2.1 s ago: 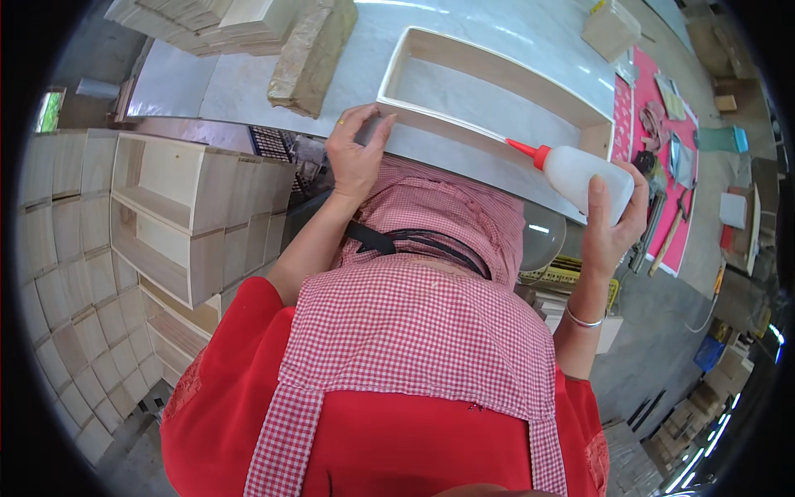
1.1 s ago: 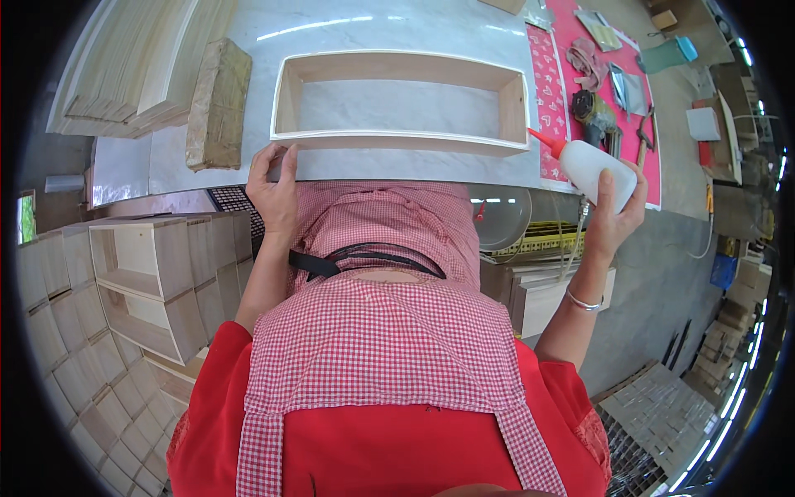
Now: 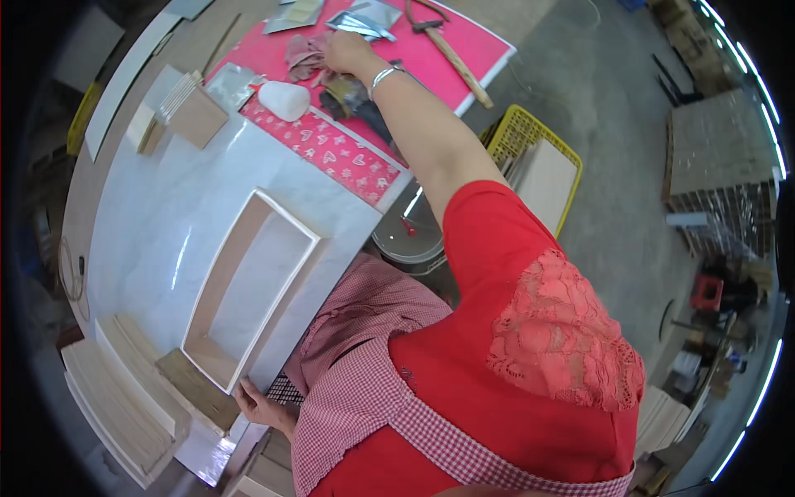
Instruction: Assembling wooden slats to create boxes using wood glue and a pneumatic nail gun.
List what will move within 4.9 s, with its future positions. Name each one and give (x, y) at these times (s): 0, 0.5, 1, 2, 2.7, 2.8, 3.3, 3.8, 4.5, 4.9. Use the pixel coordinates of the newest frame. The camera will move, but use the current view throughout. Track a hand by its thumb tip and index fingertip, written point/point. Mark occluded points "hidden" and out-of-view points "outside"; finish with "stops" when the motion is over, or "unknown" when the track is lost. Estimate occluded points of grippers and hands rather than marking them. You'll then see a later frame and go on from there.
rectangular wooden box frame: (248, 288) (244, 283) (243, 267) (255, 276) (255, 276) (255, 276) (277, 295) (282, 303) (274, 281) (270, 272)
thin rectangular wooden panel: (544, 186) (527, 206) (531, 205) (274, 364) (212, 314) (222, 317) (223, 328) (235, 312) (236, 290) (235, 279)
left hand: (241, 381)/(239, 376) (237, 376)/(235, 374) (238, 364)/(232, 360) (248, 418)/(238, 392) (241, 390)/(229, 384) (246, 384)/(232, 381) (241, 375)/(231, 373) (246, 373)/(244, 377) (236, 362)/(230, 364) (233, 363)/(228, 366)
right hand: (326, 60)/(330, 51) (512, 202)/(552, 204) (508, 204)/(552, 194) (329, 375)/(247, 356) (277, 269)/(187, 256) (285, 265)/(195, 262) (287, 263)/(210, 251) (299, 277)/(233, 251) (293, 270)/(240, 243) (321, 204)/(314, 189)

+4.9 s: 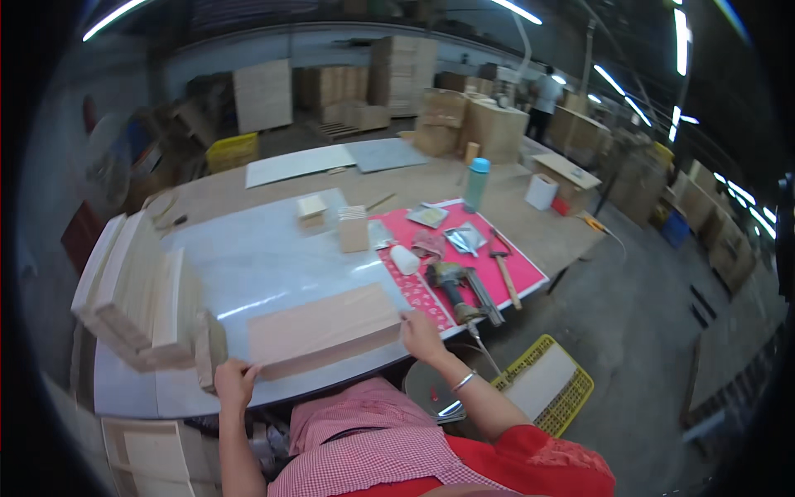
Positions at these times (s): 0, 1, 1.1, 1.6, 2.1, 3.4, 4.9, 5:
rectangular wooden box frame: (330, 352) (328, 354) (333, 350) (366, 339) (336, 367) (343, 372) (361, 363) (346, 362)
thin rectangular wooden panel: (323, 323) (324, 322) (328, 319) (360, 304) (319, 334) (322, 336) (324, 335) (311, 332)
yellow pneumatic nail gun: (456, 288) (456, 288) (456, 288) (456, 288) (456, 288) (459, 279) (435, 304) (432, 300)
left hand: (258, 370)/(249, 369) (256, 369)/(247, 367) (256, 363)/(249, 361) (270, 328)/(265, 333) (255, 382)/(249, 379) (381, 344)/(366, 311) (335, 352)/(318, 308) (308, 356)/(290, 312)
right hand: (403, 325)/(403, 315) (398, 327)/(403, 326) (402, 321)/(406, 321) (445, 294)/(447, 297) (409, 332)/(411, 330) (462, 302)/(474, 282) (442, 325)/(455, 327) (440, 324)/(453, 325)

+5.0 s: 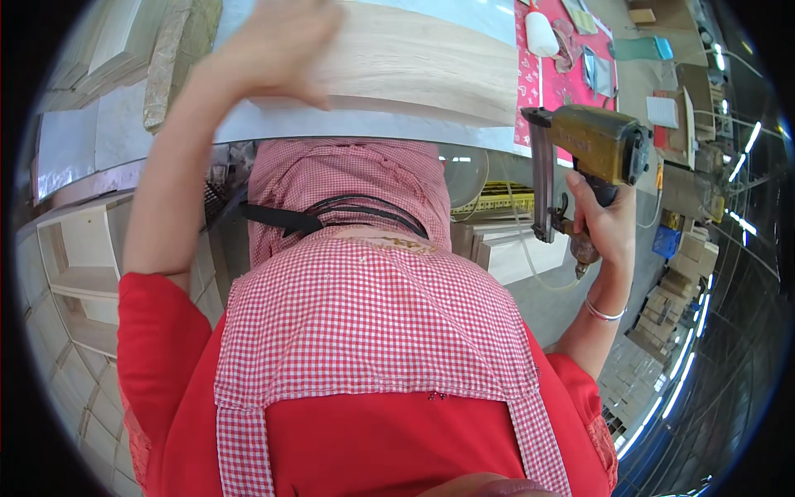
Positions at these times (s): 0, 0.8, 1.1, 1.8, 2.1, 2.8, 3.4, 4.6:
rectangular wooden box frame: (397, 107) (412, 106) (411, 106) hidden hidden (405, 51) (419, 77) (422, 80)
thin rectangular wooden panel: (391, 55) (412, 57) (412, 58) (394, 44) (401, 42) (443, 26) (450, 50) (451, 57)
yellow pneumatic nail gun: (589, 149) (555, 130) (556, 129) (435, 105) (445, 98) (560, 157) (568, 169) (585, 146)
left hand: (359, 88)/(376, 7) (375, 95)/(373, 34) (369, 92)/(371, 28) (339, 98)/(344, 41) (352, 88)/(351, 37) (442, 134)/(436, 103) outside outside
right hand: (567, 173)/(570, 182) (536, 162)/(543, 172) (535, 162)/(542, 161) (429, 154)/(446, 147) (435, 152)/(452, 145) (544, 184)/(557, 170) (550, 198)/(558, 195) (570, 176)/(576, 163)

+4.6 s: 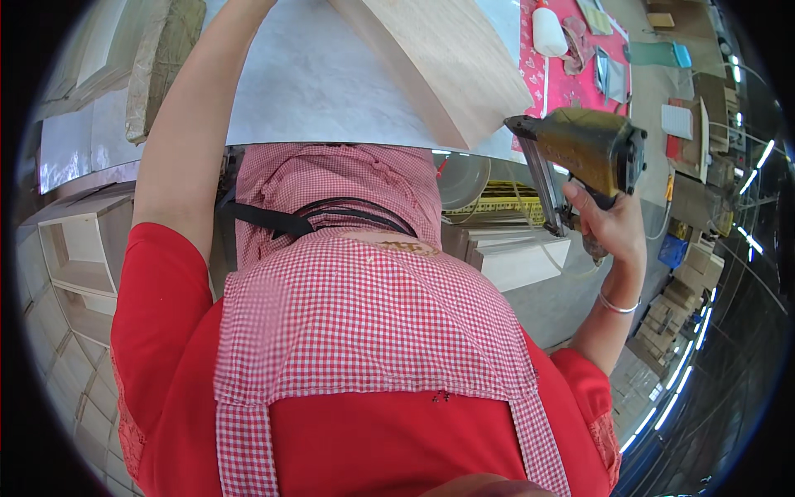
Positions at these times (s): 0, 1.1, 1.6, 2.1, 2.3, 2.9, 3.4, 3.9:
rectangular wooden box frame: (410, 77) (407, 102) (416, 105) (455, 99) (435, 99) (378, 87) (327, 80) (346, 82)
thin rectangular wooden panel: (441, 52) (406, 54) (419, 56) (448, 51) (442, 52) (441, 53) (421, 45) (423, 42)
yellow pneumatic nail gun: (581, 155) (592, 155) (584, 154) (594, 146) (588, 142) (571, 130) (523, 128) (457, 131)
left hand: outside (360, 80)/(367, 36) (357, 94)/(370, 33) (426, 99)/(429, 33) (384, 94)/(388, 29) (373, 93)/(384, 36) (340, 123)/(330, 21) (359, 117)/(351, 19)
right hand: (563, 187)/(572, 173) (577, 180)/(581, 190) (568, 183)/(571, 183) (571, 174)/(576, 173) unknown

